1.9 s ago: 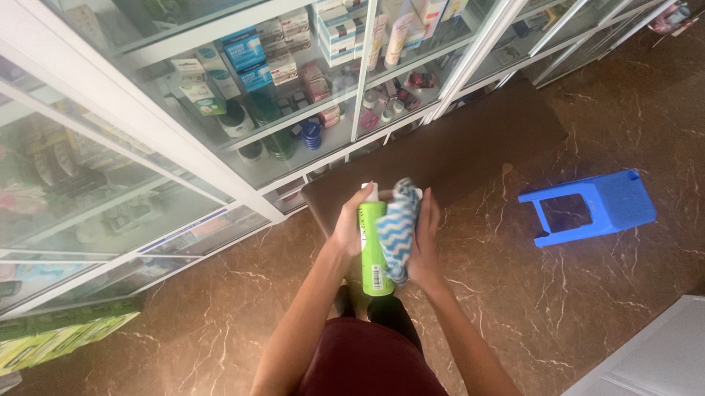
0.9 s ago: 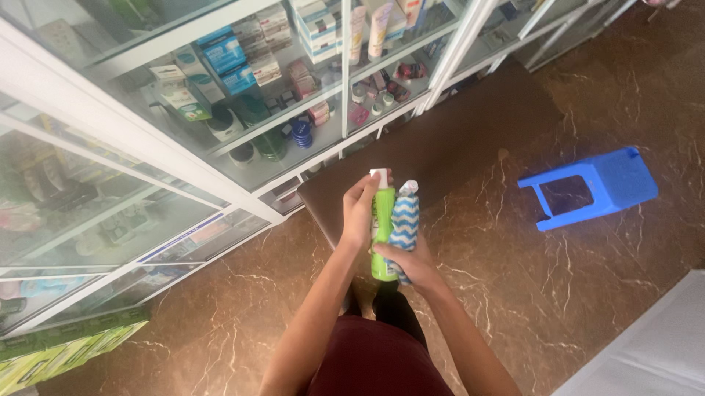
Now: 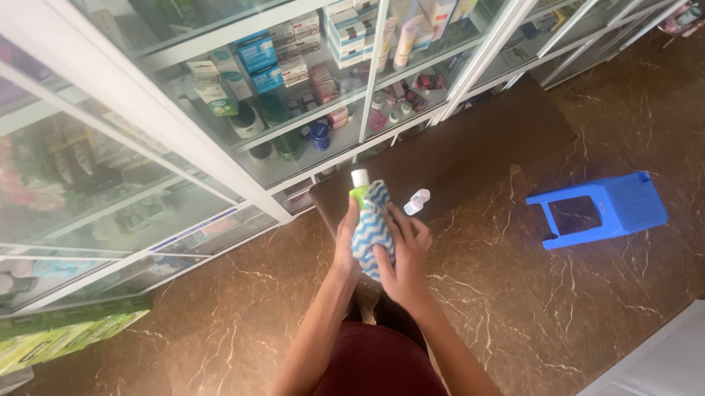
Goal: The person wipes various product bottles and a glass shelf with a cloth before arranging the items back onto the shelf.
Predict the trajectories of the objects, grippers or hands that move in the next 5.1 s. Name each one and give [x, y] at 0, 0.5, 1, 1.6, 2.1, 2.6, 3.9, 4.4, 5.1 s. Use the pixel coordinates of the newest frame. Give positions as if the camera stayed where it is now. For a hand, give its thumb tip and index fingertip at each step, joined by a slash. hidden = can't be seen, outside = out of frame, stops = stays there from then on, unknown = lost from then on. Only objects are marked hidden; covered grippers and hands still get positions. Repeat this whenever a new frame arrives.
green lotion bottle with white cap: [360, 201] [345, 205] [338, 199] [342, 203] [360, 224] [363, 230] [360, 222] [390, 259] [366, 219]
blue and white zigzag cloth: [373, 233] [351, 241] [344, 254] [361, 237] [403, 215] [418, 202] [363, 221] [376, 202] [378, 219]
left hand: [349, 202]/[376, 202] [328, 204]/[359, 203] [313, 192]/[345, 196] [336, 197]/[355, 197] [341, 198]/[366, 202] [346, 200]/[371, 213] [357, 212]/[365, 203] [372, 220]/[382, 209] [365, 211]/[373, 206]
right hand: [375, 244]/[384, 213] [354, 245]/[354, 234] [342, 264]/[340, 228] [349, 271]/[377, 223] [414, 226]/[391, 214] [443, 206]/[429, 199] [372, 243]/[357, 215] [378, 213]/[376, 180] [387, 219]/[379, 187]

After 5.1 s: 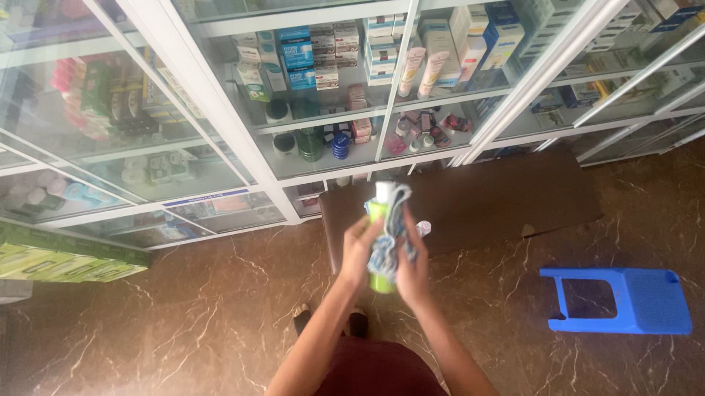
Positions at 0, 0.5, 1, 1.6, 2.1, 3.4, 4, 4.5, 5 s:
green lotion bottle with white cap: [380, 231] [377, 214] [377, 218] [369, 252] [362, 240] [328, 205] [358, 201] [354, 195] [354, 208]
blue and white zigzag cloth: [391, 233] [383, 258] [384, 270] [414, 232] [409, 240] [403, 215] [382, 232] [387, 217] [383, 210]
left hand: [381, 222]/[390, 221] [377, 214]/[383, 214] [367, 204]/[384, 218] [362, 218]/[384, 236] [352, 208]/[381, 218] [346, 203]/[338, 182] [375, 210]/[375, 187] [368, 204]/[353, 182] [362, 210]/[352, 199]
right hand: [399, 235]/[400, 204] [381, 241]/[398, 210] [376, 255]/[389, 228] [439, 221]/[419, 216] [422, 236]/[418, 218] [440, 217]/[441, 216] [393, 224]/[396, 206] [397, 207]/[399, 205] [393, 204]/[394, 208]

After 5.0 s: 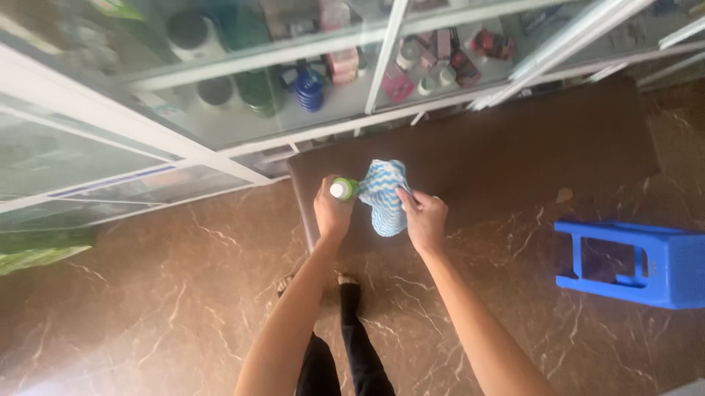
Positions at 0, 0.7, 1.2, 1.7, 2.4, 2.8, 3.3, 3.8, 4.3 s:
green lotion bottle with white cap: [343, 190] [348, 189] [350, 208] [356, 249] stops
blue and white zigzag cloth: [384, 196] [382, 187] [422, 194] [443, 206] [458, 185] [426, 189] [447, 166] [390, 258] [420, 223]
left hand: [354, 194]/[339, 178] [365, 192]/[347, 167] [406, 207]/[398, 189] [441, 191]/[436, 168] [409, 217]/[410, 145] [416, 180]/[422, 173] [461, 228]/[466, 185] [412, 167]/[393, 162] [463, 195]/[452, 168]
right hand: [399, 192]/[400, 195] [399, 187]/[399, 189] [457, 198]/[452, 186] [507, 203]/[504, 187] [633, 111]/[585, 89] [507, 163]/[486, 154] [489, 176]/[468, 163] [473, 181]/[454, 175] [455, 185]/[457, 160]

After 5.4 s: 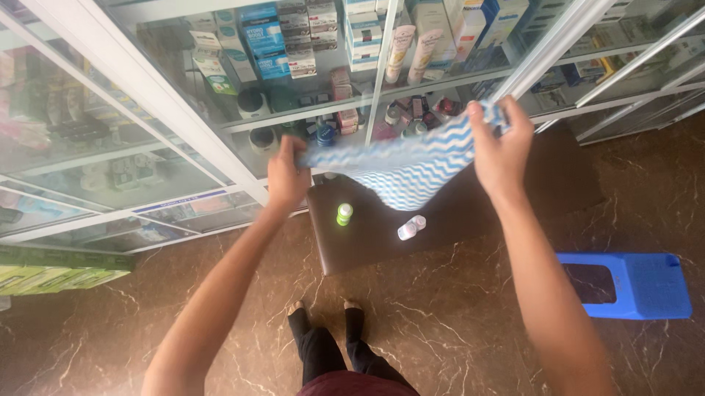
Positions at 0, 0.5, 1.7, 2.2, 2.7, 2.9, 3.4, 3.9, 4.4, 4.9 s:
green lotion bottle with white cap: [344, 215] [344, 215] [344, 215] [344, 215] [344, 215] [344, 215] [344, 215] [342, 220] [343, 223] [303, 215]
blue and white zigzag cloth: [410, 163] [394, 170] [362, 162] [373, 170] [353, 184] [357, 181] [364, 193] [387, 214] [383, 234] [317, 229]
left hand: [303, 164]/[302, 143] [297, 172]/[302, 168] [317, 133]/[321, 117] [346, 182]/[355, 175] [331, 165]/[347, 166] [329, 173]/[330, 177] [330, 180]/[322, 176] [349, 227]/[340, 212] [349, 228]/[340, 214] [314, 219]/[313, 210]
right hand: [472, 105]/[483, 122] [480, 119]/[482, 134] [417, 150]/[412, 149] [439, 111]/[425, 119] [397, 164]/[370, 165] [395, 172]/[400, 149] [397, 184]/[391, 182] [399, 202]/[400, 205] [397, 226]/[393, 226] [327, 228]/[324, 214]

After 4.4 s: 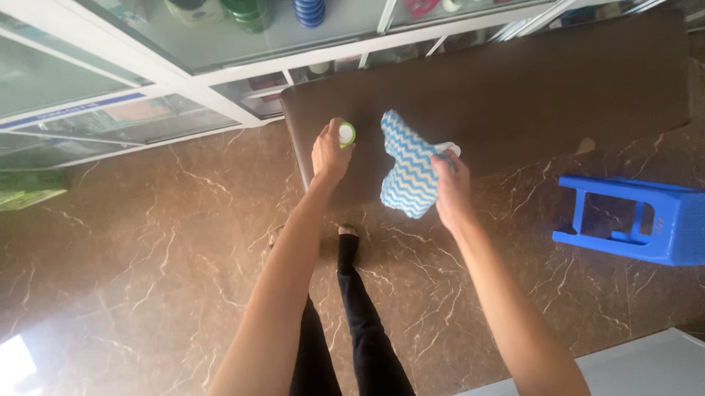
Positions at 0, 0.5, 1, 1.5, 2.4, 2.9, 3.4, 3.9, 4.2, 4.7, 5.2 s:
green lotion bottle with white cap: [346, 135] [267, 145] outside hidden hidden hidden hidden hidden hidden hidden hidden
blue and white zigzag cloth: [410, 167] [298, 184] outside outside hidden hidden hidden hidden hidden hidden hidden
left hand: [354, 143]/[342, 120] [296, 148]/[295, 127] outside unknown
right hand: [434, 157]/[428, 156] [319, 185]/[314, 154] outside outside unknown

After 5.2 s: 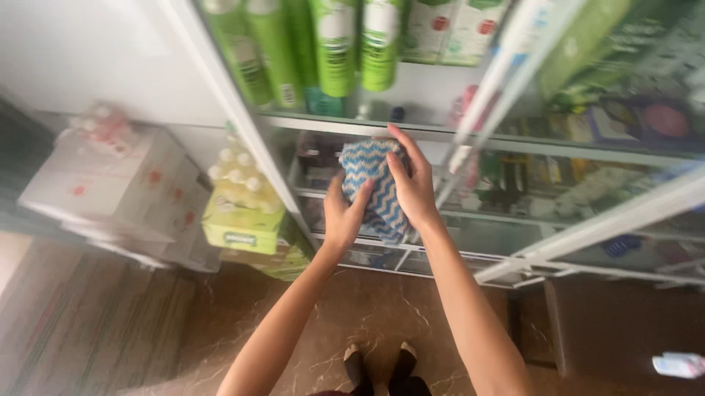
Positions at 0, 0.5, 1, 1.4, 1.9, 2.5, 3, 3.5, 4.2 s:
blue and white zigzag cloth: [376, 187] [542, 282] outside outside outside outside outside outside [643, 314]
small white bottle with pink trim: [674, 364] [674, 364] [674, 364] [674, 364] [674, 364] outside outside [684, 374] [589, 318]
left hand: [369, 184]/[353, 171] [552, 263]/[541, 255] outside outside outside/[696, 374] outside outside outside [606, 301]/[616, 289]
right hand: [388, 157]/[389, 129] [566, 268]/[559, 258] outside outside outside outside outside outside [650, 358]/[642, 327]

